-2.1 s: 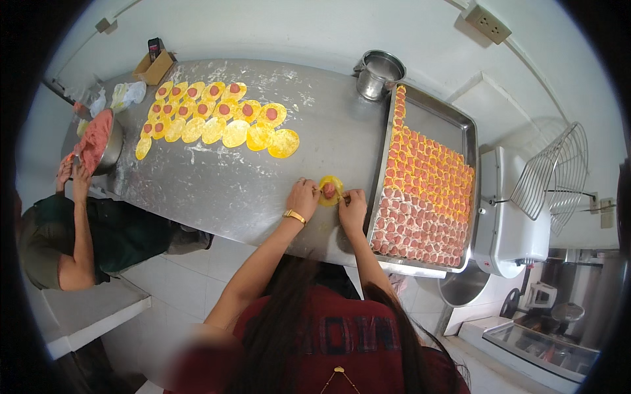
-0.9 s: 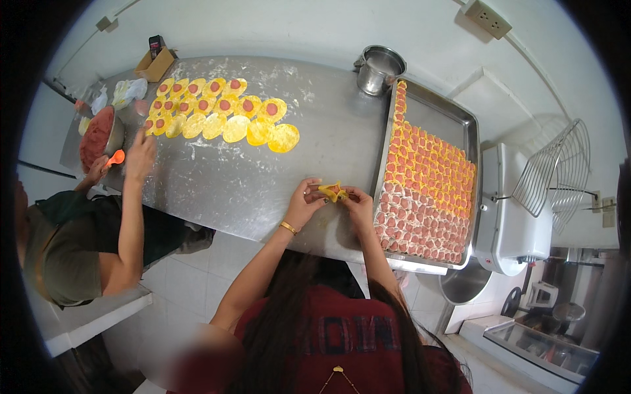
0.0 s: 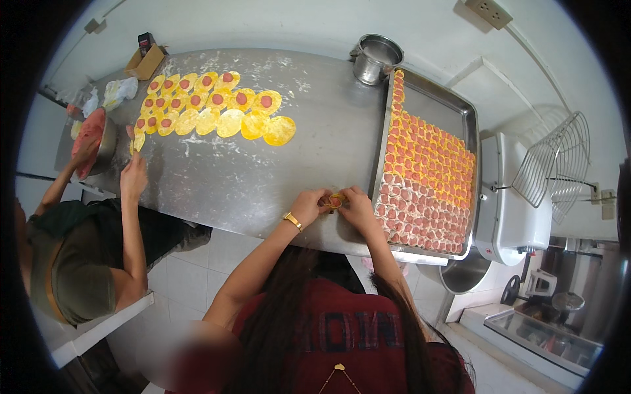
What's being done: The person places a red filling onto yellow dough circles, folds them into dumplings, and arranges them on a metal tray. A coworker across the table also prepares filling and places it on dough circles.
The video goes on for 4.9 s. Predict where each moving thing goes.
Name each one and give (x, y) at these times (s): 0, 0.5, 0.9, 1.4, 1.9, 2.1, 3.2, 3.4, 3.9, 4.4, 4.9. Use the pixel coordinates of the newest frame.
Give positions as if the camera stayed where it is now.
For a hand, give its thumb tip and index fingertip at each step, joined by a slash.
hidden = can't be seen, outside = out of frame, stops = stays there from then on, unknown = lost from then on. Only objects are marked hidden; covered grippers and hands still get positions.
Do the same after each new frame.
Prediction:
yellow dumpling wrapper with red filling: (335, 201) (335, 199) (335, 198) (335, 195) (338, 193) (337, 194) (473, 142) (462, 139) (457, 142) stops
left hand: (331, 206)/(327, 196) (334, 204)/(328, 196) (335, 203)/(329, 196) (331, 201)/(329, 193) (332, 197)/(331, 189) (333, 197)/(331, 188) (267, 236)/(265, 230) (270, 256)/(268, 251) (285, 263)/(283, 256) (289, 266)/(288, 258) (276, 265)/(275, 257)
right hand: (343, 202)/(340, 193) (345, 201)/(339, 191) (345, 200)/(340, 191) (344, 197)/(340, 184) (344, 197)/(342, 185) (342, 196)/(340, 183) (470, 147)/(472, 136) (464, 140)/(462, 133) (458, 145)/(454, 141) stops

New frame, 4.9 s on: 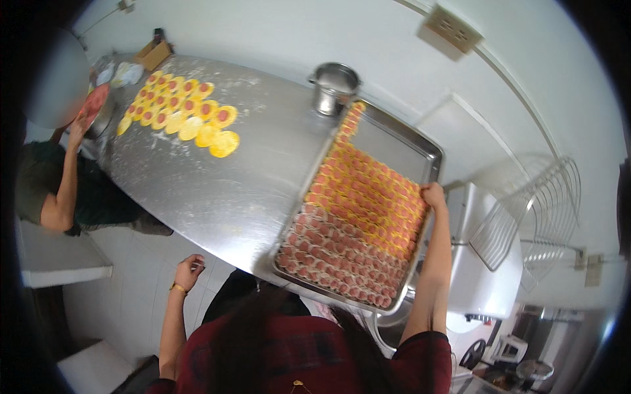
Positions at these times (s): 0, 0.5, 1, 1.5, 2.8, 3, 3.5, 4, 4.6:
yellow dumpling wrapper with red filling: (204, 90) (204, 90) (215, 91) (257, 161) (243, 197) (241, 193) (243, 199) (240, 208) (248, 216)
left hand: (200, 267)/(201, 259) (177, 265)/(177, 260) (162, 269)/(161, 265) (210, 199)/(211, 197) (246, 199)/(252, 190) (245, 197)/(247, 192) (241, 205)/(242, 199) (250, 217)/(249, 203) (257, 224)/(255, 215)
right hand: (424, 192)/(420, 187) (273, 109)/(261, 97) (240, 102)/(234, 95) (269, 192)/(273, 176) (258, 203)/(261, 194) (257, 199)/(260, 193) (260, 207)/(264, 194) (257, 217)/(255, 203) (264, 222)/(262, 209)

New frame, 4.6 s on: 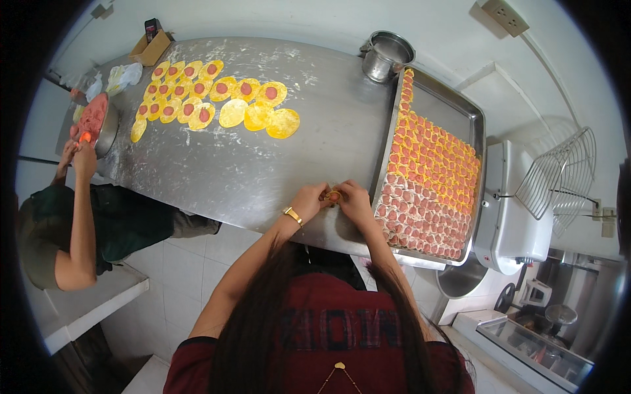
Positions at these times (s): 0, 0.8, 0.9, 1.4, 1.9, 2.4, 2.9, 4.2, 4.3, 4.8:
yellow dumpling wrapper with red filling: (332, 196) (332, 190) (333, 188) (336, 186) (337, 187) (338, 186) (332, 187) (465, 145) stops
left hand: (333, 201)/(327, 193) (334, 195)/(328, 187) (333, 194)/(328, 186) (334, 192)/(330, 183) (332, 191)/(330, 183) (327, 190)/(325, 184) (324, 181)/(331, 179) (307, 249)/(302, 241) (309, 250)/(303, 241) (315, 250)/(310, 239)
right hand: (340, 198)/(336, 186) (340, 195)/(337, 181) (339, 193)/(337, 179) (344, 191)/(341, 179) (343, 191)/(340, 178) (345, 190)/(341, 174) (335, 193)/(332, 178) (465, 148)/(462, 144) stops

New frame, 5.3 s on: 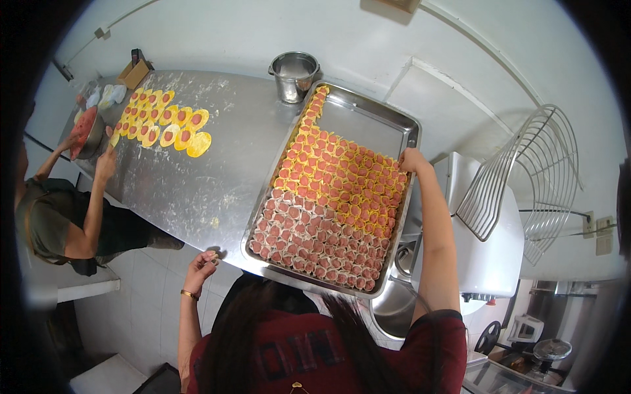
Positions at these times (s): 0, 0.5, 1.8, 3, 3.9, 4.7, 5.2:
yellow dumpling wrapper with red filling: (198, 119) (198, 119) (198, 119) (198, 120) (231, 188) (232, 189) (224, 186)
left hand: (213, 263)/(213, 252) (215, 262)/(215, 252) (206, 254)/(206, 245) (184, 201)/(187, 197) (225, 191)/(223, 185) (235, 194)/(240, 184) (226, 191)/(226, 182)
right hand: (402, 166)/(401, 164) (405, 169)/(400, 167) (404, 151)/(398, 145) (220, 134)/(216, 123) (249, 202)/(253, 190) (244, 197)/(248, 190) (242, 197)/(245, 187)

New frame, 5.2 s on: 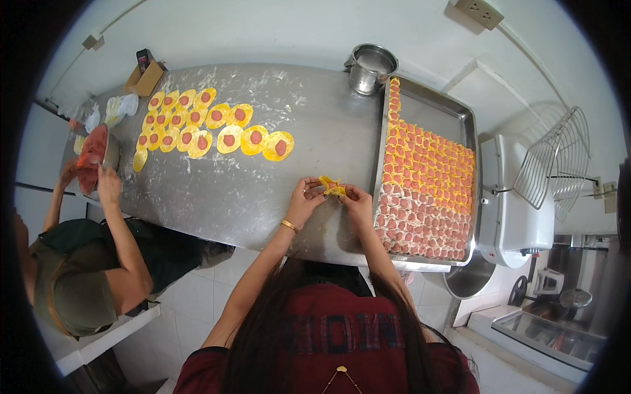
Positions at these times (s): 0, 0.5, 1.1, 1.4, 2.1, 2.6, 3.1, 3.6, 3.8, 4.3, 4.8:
yellow dumpling wrapper with red filling: (332, 188) (331, 201) (332, 200) (333, 202) (334, 198) (337, 195) (335, 193) (364, 166) (412, 118) (402, 113) (403, 114)
left hand: (322, 192)/(320, 183) (328, 206)/(324, 198) (334, 207)/(328, 198) (333, 209)/(326, 200) (333, 204)/(328, 199) (330, 202)/(331, 191) (331, 200)/(329, 192) (300, 218)/(299, 210) (284, 234)/(282, 226) (280, 257)/(277, 249) (282, 253)/(281, 245)
right hand: (339, 196)/(339, 185) (340, 203)/(336, 191) (342, 202)/(336, 194) (343, 202)/(337, 193) (342, 201)/(337, 192) (342, 199)/(339, 186) (344, 197)/(340, 183) (366, 169)/(363, 160) (406, 125)/(406, 113) (398, 119)/(394, 111) (399, 120)/(392, 113)

